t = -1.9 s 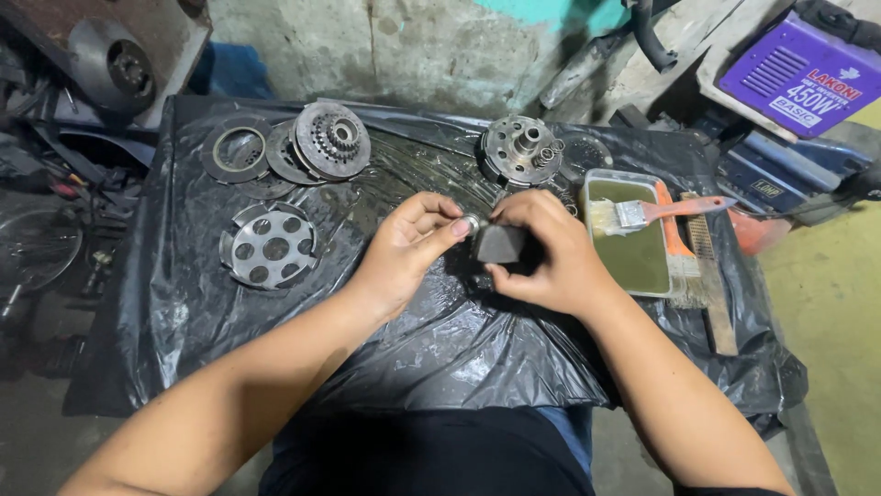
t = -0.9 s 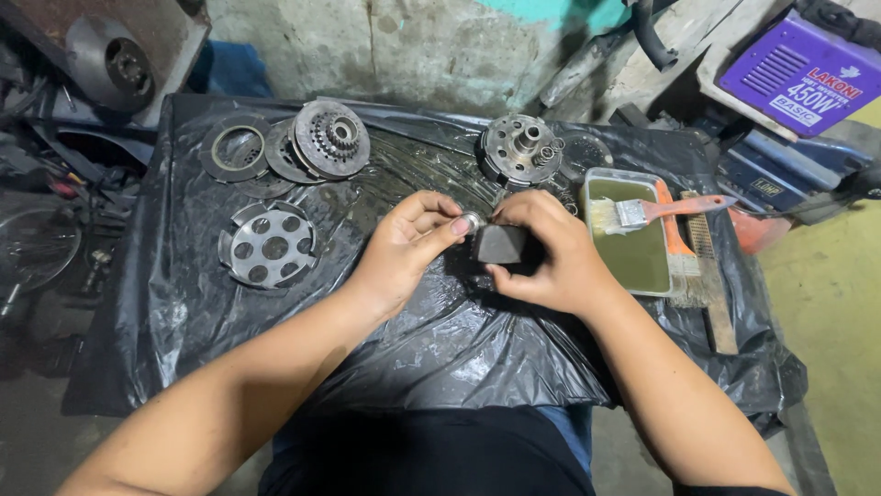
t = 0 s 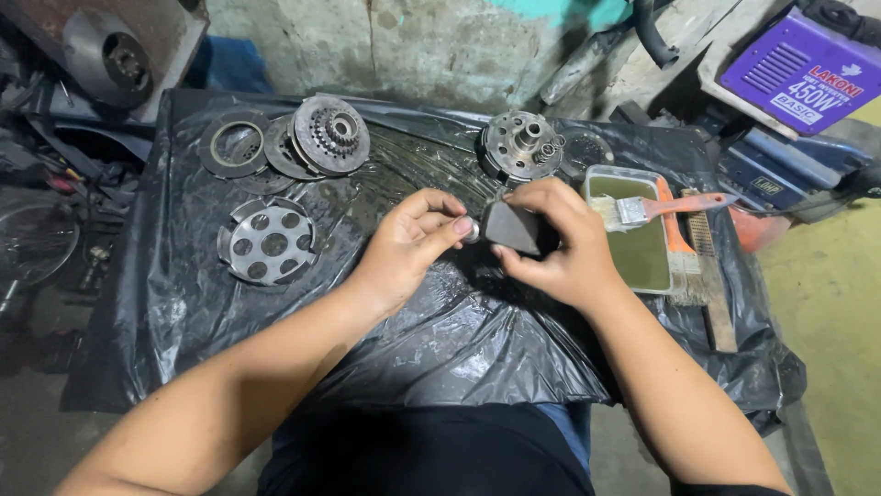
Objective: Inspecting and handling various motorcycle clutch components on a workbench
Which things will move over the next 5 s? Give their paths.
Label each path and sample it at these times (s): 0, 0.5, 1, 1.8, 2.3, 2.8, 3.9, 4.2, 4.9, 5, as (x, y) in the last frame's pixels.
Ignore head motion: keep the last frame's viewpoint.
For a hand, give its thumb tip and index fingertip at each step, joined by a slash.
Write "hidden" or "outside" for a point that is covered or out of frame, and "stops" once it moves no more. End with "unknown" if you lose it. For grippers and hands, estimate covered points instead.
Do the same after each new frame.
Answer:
dark block scrub brush: (512, 227) (504, 253) (510, 234) (510, 238) (507, 251) (507, 235) (508, 250) (507, 244) (507, 251) (506, 244)
right hand: (494, 244)/(508, 205) (484, 273)/(496, 233) (493, 250)/(507, 214) (491, 256)/(506, 219) (487, 269)/(499, 231) (489, 253)/(504, 214) (487, 271)/(501, 232) (486, 263)/(503, 227) (489, 272)/(503, 233) (490, 263)/(505, 226)

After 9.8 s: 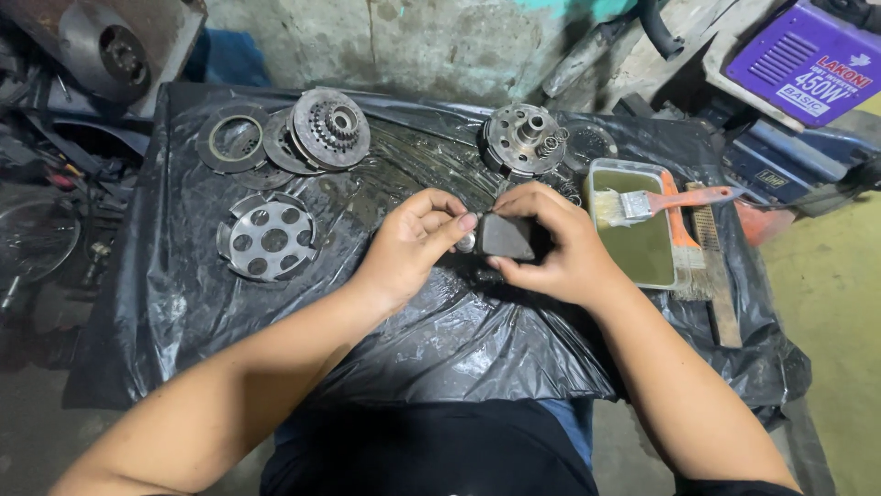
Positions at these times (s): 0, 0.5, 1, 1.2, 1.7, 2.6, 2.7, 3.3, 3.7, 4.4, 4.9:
small round silver metal part: (465, 241) (471, 220) (461, 206) (460, 205) (463, 210) (480, 222) (479, 223) (482, 234) stops
dark block scrub brush: (507, 237) (524, 212) (571, 184) (570, 183) (550, 195) (527, 207) (531, 210) (525, 240) (526, 240) (530, 244) (526, 234)
left hand: (471, 221)/(465, 211) (466, 208)/(460, 201) (457, 205)/(454, 190) (455, 205)/(453, 189) (462, 215)/(459, 190) (474, 226)/(476, 208) (481, 234)/(479, 205) (478, 226)/(483, 214) (481, 233)/(484, 212) stops
right hand: (489, 256)/(501, 218) (508, 226)/(526, 186) (558, 190)/(593, 160) (556, 192)/(589, 157) (537, 206)/(567, 164) (531, 219)/(532, 176) (529, 225)/(528, 178) (489, 250)/(496, 224) (490, 247)/(495, 223) (491, 250)/(494, 226) (491, 258)/(506, 202)

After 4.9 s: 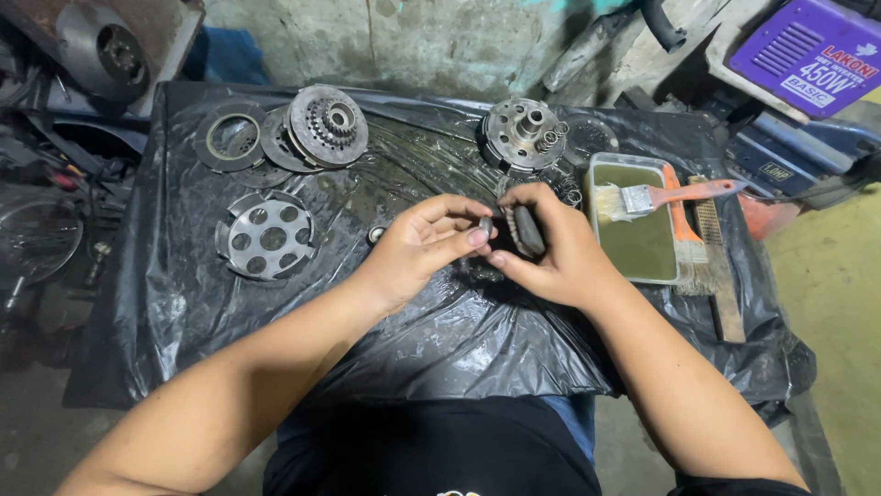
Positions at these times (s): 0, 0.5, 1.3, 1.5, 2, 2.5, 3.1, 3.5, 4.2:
right hand: (490, 255)/(504, 198) (509, 236)/(506, 204) (513, 231)/(518, 203) (504, 242)/(509, 207) (512, 232)/(516, 202) (507, 244)/(509, 209) (508, 235)/(508, 204) (510, 236)/(509, 203) (504, 243)/(507, 212)

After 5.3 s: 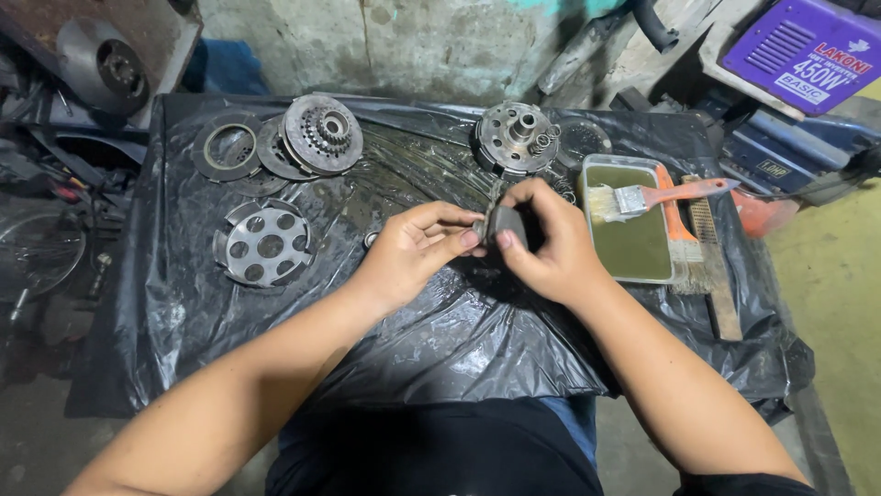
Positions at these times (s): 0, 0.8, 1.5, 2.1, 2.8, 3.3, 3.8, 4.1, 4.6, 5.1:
right hand: (499, 234)/(506, 206) (499, 224)/(506, 199) (498, 225)/(504, 197) (499, 224)/(504, 197) (495, 227)/(504, 200) (490, 252)/(496, 219) (494, 231)/(503, 205) (494, 231)/(503, 205) (490, 248)/(495, 218) (493, 237)/(501, 209)

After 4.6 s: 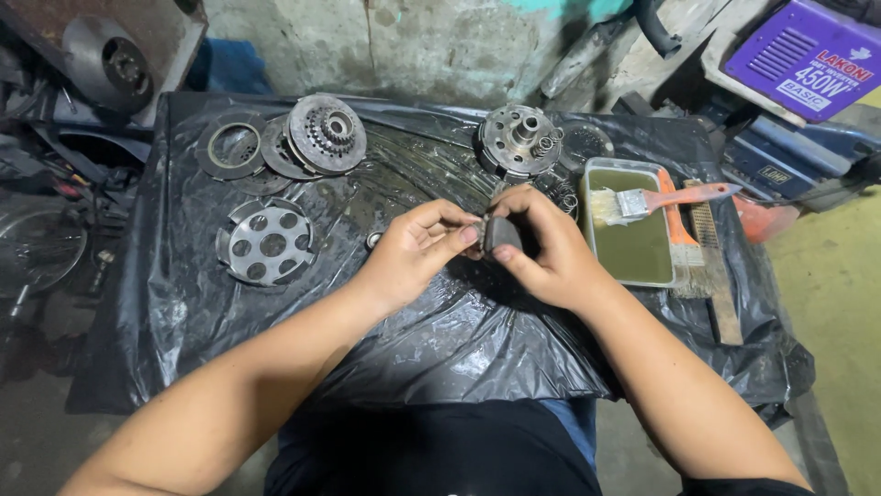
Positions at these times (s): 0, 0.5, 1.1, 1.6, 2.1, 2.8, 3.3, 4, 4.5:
dark block scrub brush: (501, 236) (503, 227) (500, 241) (505, 223) (520, 230) (641, 175) (501, 229) (496, 233) (505, 218)
right hand: (493, 248)/(497, 218) (495, 237)/(504, 209) (489, 255)/(495, 221) (497, 233)/(507, 204) (513, 244)/(524, 208) (667, 146)/(656, 122) (483, 251)/(495, 205) (485, 250)/(487, 209) (492, 237)/(499, 197)

